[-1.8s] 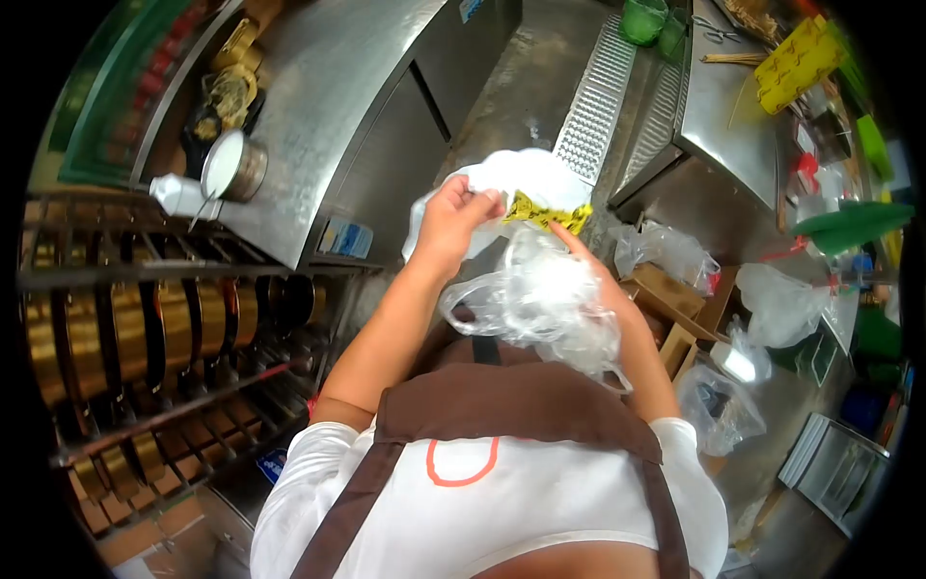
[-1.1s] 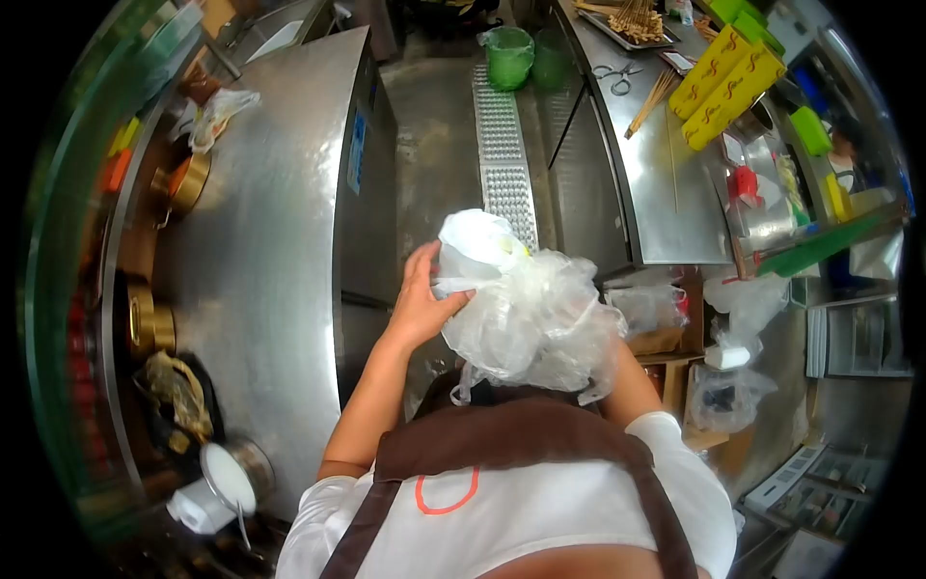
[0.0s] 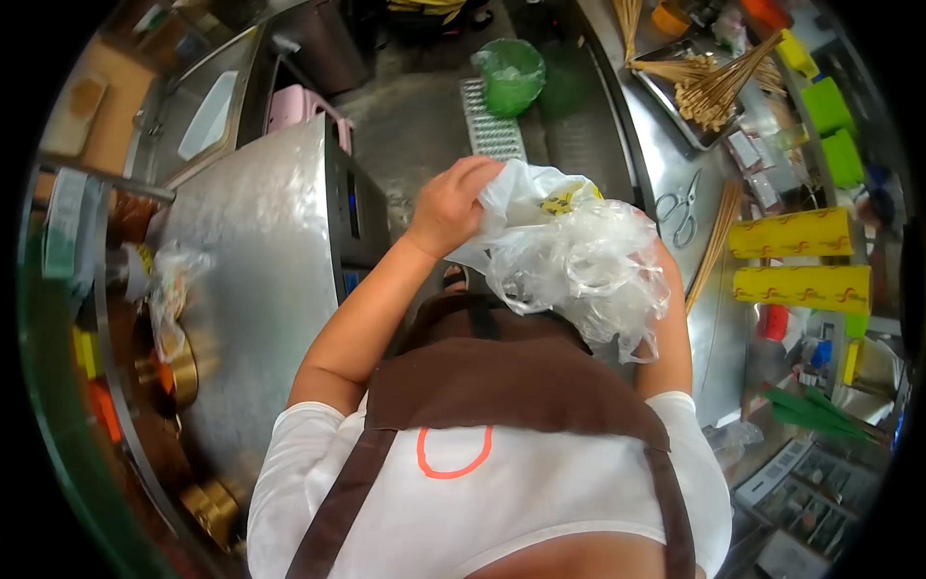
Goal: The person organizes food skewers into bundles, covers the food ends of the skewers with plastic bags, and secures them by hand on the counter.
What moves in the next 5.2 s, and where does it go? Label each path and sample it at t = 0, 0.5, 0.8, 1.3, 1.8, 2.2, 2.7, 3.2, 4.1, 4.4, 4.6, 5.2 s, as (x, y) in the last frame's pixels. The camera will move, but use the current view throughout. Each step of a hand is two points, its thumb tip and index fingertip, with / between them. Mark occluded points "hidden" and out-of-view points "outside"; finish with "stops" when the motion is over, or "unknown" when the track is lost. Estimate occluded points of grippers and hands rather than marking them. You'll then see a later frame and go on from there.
white plastic bag with yellow logo: (528, 195) (496, 102) (550, 32) outside outside outside outside outside outside (691, 6) (692, 7) outside
bunch of crumpled clear plastic bags: (586, 268) (602, 141) (589, 112) (658, 48) hidden hidden hidden outside outside outside stops
small clear plastic bag: hidden hidden hidden hidden hidden hidden hidden hidden hidden (692, 21) (701, 12) outside
left hand: (474, 192)/(487, 157) (493, 35)/(504, 53) outside outside/(640, 5) outside/(573, 5) outside outside outside (676, 2)/outside (672, 13)/(690, 7) (671, 13)/(689, 7) outside
right hand: (635, 223)/(619, 211) (606, 111)/(596, 102) (576, 72)/(570, 67) (624, 3)/(625, 2) outside outside (674, 4)/(684, 7) outside/(672, 9) (707, 6)/(708, 9) (695, 24)/(707, 30) (711, 20)/(709, 22) outside

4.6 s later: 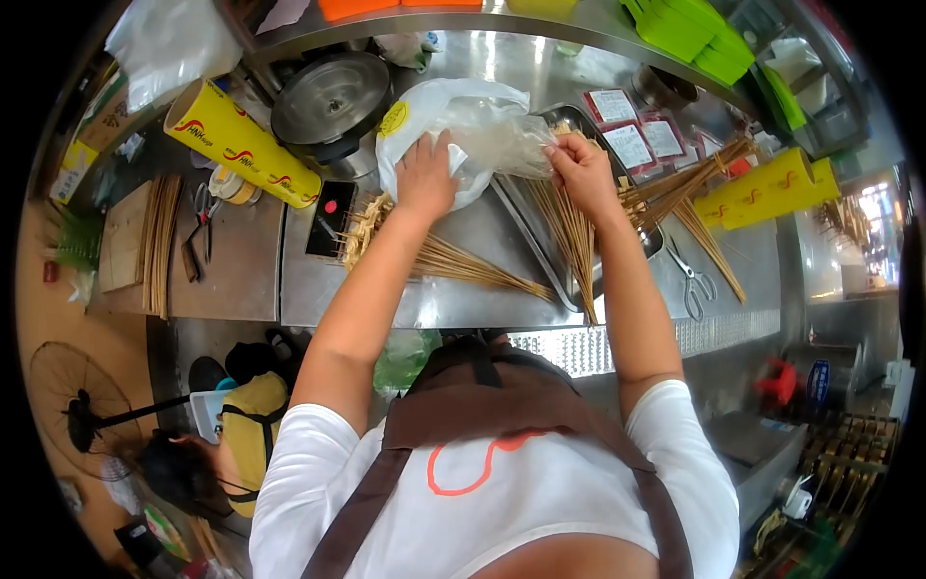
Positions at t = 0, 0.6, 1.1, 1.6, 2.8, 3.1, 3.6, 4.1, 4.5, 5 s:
white plastic bag with yellow logo: (441, 130) (419, 153) (419, 153) (419, 153) (444, 129) (437, 139) (440, 146) (428, 142) stops
small clear plastic bag: (509, 148) (511, 176) (363, 406) hidden hidden hidden hidden hidden hidden hidden
clear plastic bag with handles: hidden hidden hidden hidden hidden (454, 120) (542, 118) (544, 152) (537, 173) (612, 226)
left hand: (452, 181)/(438, 134) (486, 233)/(444, 155) (357, 410)/(348, 406) (398, 362)/(391, 356) (445, 156)/(434, 119) (427, 152)/(399, 107) (454, 143)/(433, 95) (512, 168)/(482, 125) (518, 150)/(532, 147) (588, 201)/(582, 164)
right hand: (546, 149)/(543, 152) (564, 209)/(560, 203) (459, 369)/(446, 352) (489, 281)/(480, 276) (455, 122)/(461, 119) (477, 104)/(475, 101) (649, 78)/(634, 70) (630, 121)/(602, 102) (548, 196)/(567, 148) (664, 223)/(662, 201)

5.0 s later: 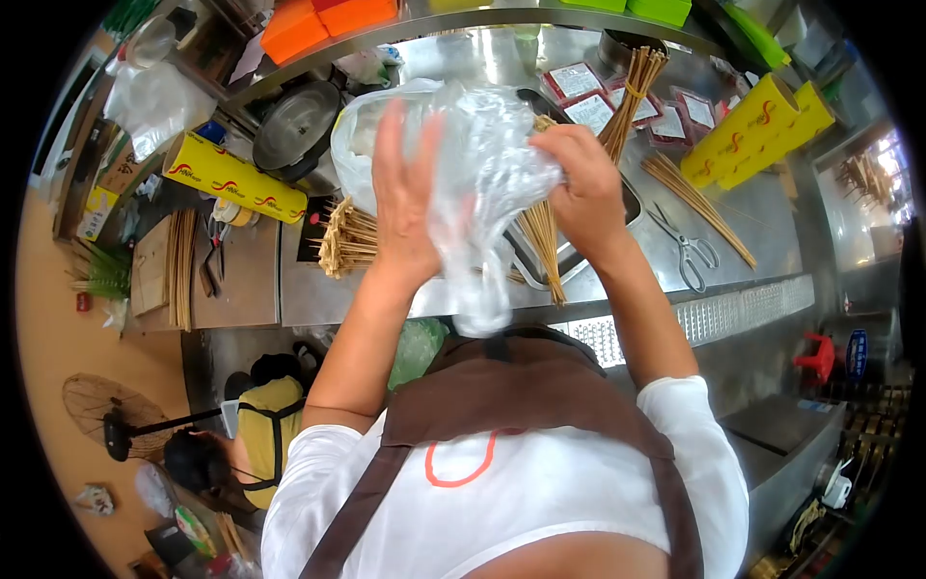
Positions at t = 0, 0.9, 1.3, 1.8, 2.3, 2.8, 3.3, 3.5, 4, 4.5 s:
clear plastic bag with handles: (480, 181) (435, 231) (478, 168) (532, 144) (507, 112) (547, 62) (598, 21) (595, 18) (571, 6) (568, 21)
tied bundle of food skewers: (625, 109) (647, 191) (660, 204) (558, 232) (560, 232) (558, 189) (583, 187) (611, 165) (618, 164) (620, 172)
left hand: (442, 162)/(414, 130) (398, 171)/(392, 154) (444, 92)/(429, 85) (519, 91)/(523, 79) (473, 64)/(461, 63) (552, 61)/(503, 36) (595, 86)/(606, 43) (553, 84)/(579, 49) (528, 49)/outside (459, 31)/(417, 17)
right hand: (564, 169)/(543, 144) (690, 191)/(688, 183) (664, 311)/(660, 287) (591, 306)/(594, 282) (615, 291)/(619, 255) (609, 260)/(612, 233) (597, 251)/(607, 237) (609, 244)/(614, 231) (606, 252)/(596, 230) (605, 251)/(601, 227)

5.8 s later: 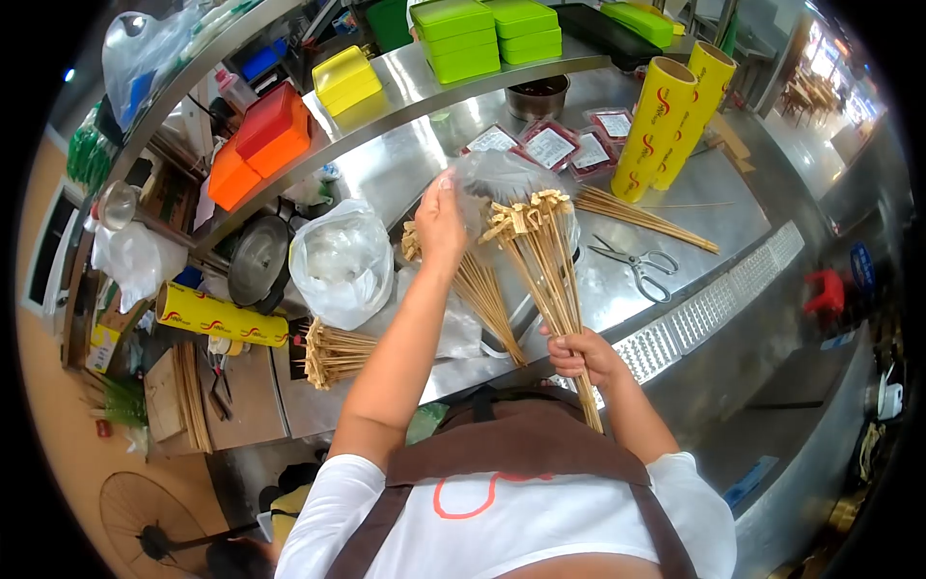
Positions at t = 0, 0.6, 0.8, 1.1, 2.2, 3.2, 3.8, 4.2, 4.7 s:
white plastic bag with yellow logo: (343, 263) (343, 263) (343, 263) (343, 263) (343, 263) (343, 263) (343, 263) (364, 179) (357, 185)
clear plastic bag with handles: (509, 195) (478, 181) (472, 190) (477, 200) (523, 208) (483, 205) (482, 251) (510, 254) (535, 269)
tied bundle of food skewers: (550, 282) (540, 268) (526, 267) (547, 260) (560, 270) (498, 256) (488, 286) (512, 288) (522, 284)
left hand: (446, 182)/(453, 172) (393, 152)/(416, 145) (420, 151)/(444, 147) (411, 182)/(412, 175) (504, 272)/(505, 247) (518, 269)/(517, 259) (494, 294)/(490, 294) (397, 180)/(369, 153) (368, 181)/(368, 166)
right hand: (558, 343)/(544, 331) (555, 328)/(556, 311) (551, 321)/(554, 306) (557, 321)/(555, 308) (562, 313)/(564, 303) (570, 224)/(597, 196) (533, 316)/(533, 312) (539, 338)/(543, 338) (547, 340)/(544, 338)

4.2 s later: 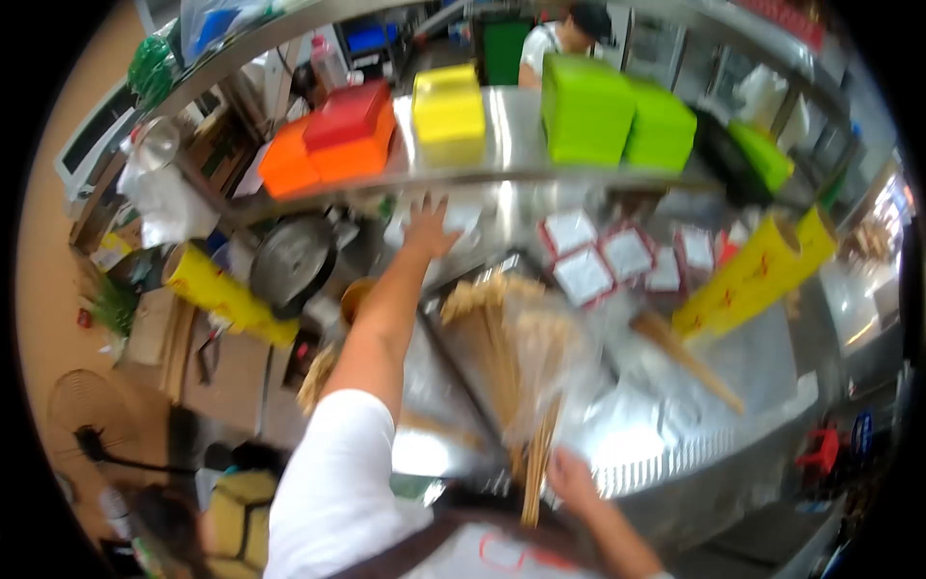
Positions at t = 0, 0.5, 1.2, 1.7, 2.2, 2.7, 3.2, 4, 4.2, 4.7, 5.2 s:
white plastic bag with yellow logo: (431, 226) (414, 223) (413, 294) (562, 347) (802, 203) (791, 206) (793, 195) (794, 210) stops
clear plastic bag with handles: (550, 355) (568, 376) (577, 348) (577, 348) (553, 345) (553, 347) (569, 343) (579, 325) (611, 327) (617, 336) (610, 329)
tied bundle of food skewers: (543, 405) (553, 399) (550, 398) (550, 398) (560, 393) (555, 398) (544, 397) (566, 386) (601, 387) (616, 401) (607, 377)
left hand: (464, 235)/(445, 194) (433, 219)/(439, 203) (370, 339)/(388, 324) (565, 373)/(572, 353) (603, 439)/(611, 402) (594, 424)/(601, 392) (517, 421)/(505, 389) (566, 400)/(551, 370) (544, 354)/(513, 314) (569, 306)/(568, 293) (583, 313)/(590, 300)
right hand: (547, 462)/(551, 462) (553, 461)/(551, 458) (552, 463)/(563, 444) (578, 442)/(604, 379) (797, 233)/(805, 220) (769, 238)/(785, 234) (771, 230)/(797, 206) (556, 455)/(548, 440) (591, 472)/(577, 452) (591, 518)/(575, 492) (565, 504)/(564, 476)

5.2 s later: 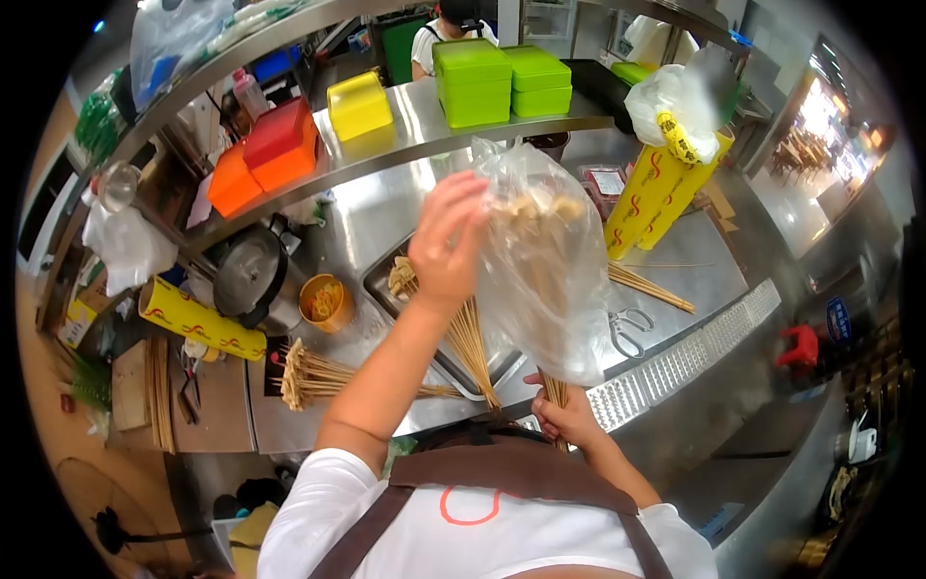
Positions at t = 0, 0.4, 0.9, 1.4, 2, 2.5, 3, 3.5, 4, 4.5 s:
clear plastic bag with handles: (538, 261) (532, 251) (500, 226) (427, 203) (457, 286) (485, 314) (493, 305) (481, 306) (486, 297) (485, 290)
tied bundle of food skewers: (544, 297) (531, 302) (522, 272) (426, 288) (467, 331) (499, 361) (497, 356) (490, 353) (493, 344) (489, 354)
left hand: (480, 209)/(482, 200) (499, 227)/(465, 160) (465, 318)/(375, 225) (480, 327)/(480, 320) (491, 357)/(498, 352) (463, 379)/(454, 349) (500, 374)/(498, 357) (494, 349)/(507, 335) (492, 331)/(492, 313) (501, 353)/(505, 339)
right hand: (538, 405)/(529, 382) (533, 396)/(532, 375) (517, 389)/(517, 374) (499, 367)/(517, 318) (514, 373)/(513, 366) (534, 373)/(511, 363) (503, 369)/(490, 352) (511, 366)/(513, 360) (496, 373)/(497, 369) (513, 354)/(517, 338)

